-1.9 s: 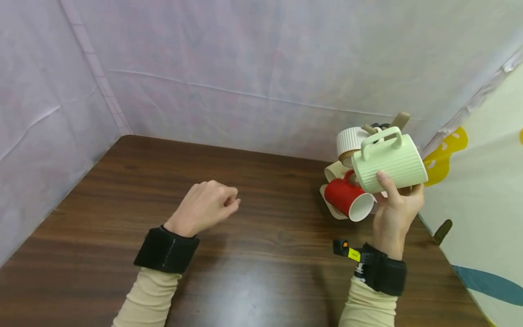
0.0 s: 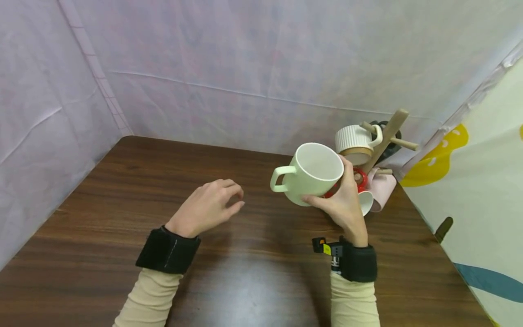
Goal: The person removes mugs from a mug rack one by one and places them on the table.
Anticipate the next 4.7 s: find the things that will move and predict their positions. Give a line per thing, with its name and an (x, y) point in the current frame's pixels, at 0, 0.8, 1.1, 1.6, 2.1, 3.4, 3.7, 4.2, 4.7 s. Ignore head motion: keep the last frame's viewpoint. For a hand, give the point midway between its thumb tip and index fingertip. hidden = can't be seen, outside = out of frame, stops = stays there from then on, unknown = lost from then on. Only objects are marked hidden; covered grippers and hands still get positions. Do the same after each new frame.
light green ribbed mug: (312, 174) (289, 179) (283, 180) (279, 181) (278, 181) (228, 162) (218, 161) (201, 159) (187, 158)
left hand: (240, 201) (251, 195) (253, 191) (252, 192) (251, 193) (204, 170) (197, 170) (184, 169) (174, 168)
right hand: (315, 176) (291, 180) (286, 182) (282, 183) (280, 183) (293, 192) stops

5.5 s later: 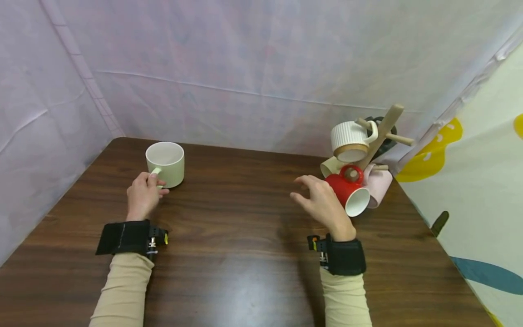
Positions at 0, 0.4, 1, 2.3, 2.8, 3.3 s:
left hand: (157, 176) (155, 176) (148, 172) (212, 192) (214, 194) (219, 198)
right hand: (291, 189) (291, 189) (292, 189) (297, 194) (297, 193) (313, 173)

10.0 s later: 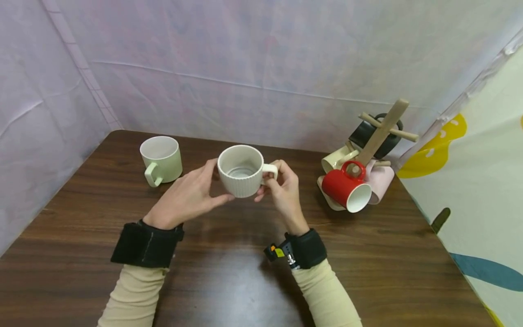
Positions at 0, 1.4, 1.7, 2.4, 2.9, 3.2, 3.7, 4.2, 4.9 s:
short white ribbed mug: (240, 171) (234, 174) (229, 171) (212, 167) (208, 173) (202, 173) (200, 176) stops
left hand: (226, 181) (232, 174) (226, 170) (207, 165) (204, 171) (198, 172) (194, 176) (192, 179) (197, 167)
right hand: (263, 178) (256, 182) (265, 171) (283, 177) (283, 186) stops

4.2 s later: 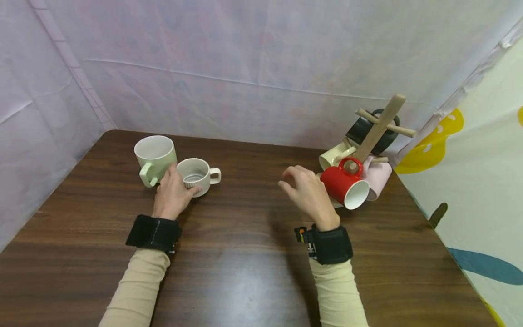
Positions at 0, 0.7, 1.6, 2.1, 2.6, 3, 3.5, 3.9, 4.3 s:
left hand: (188, 178) (193, 166) (221, 190) (223, 192) (245, 204) (273, 229) (287, 247) stops
right hand: (279, 182) (279, 181) (280, 182) (281, 182) (313, 168) (383, 157) (394, 129) (391, 120) (390, 118)

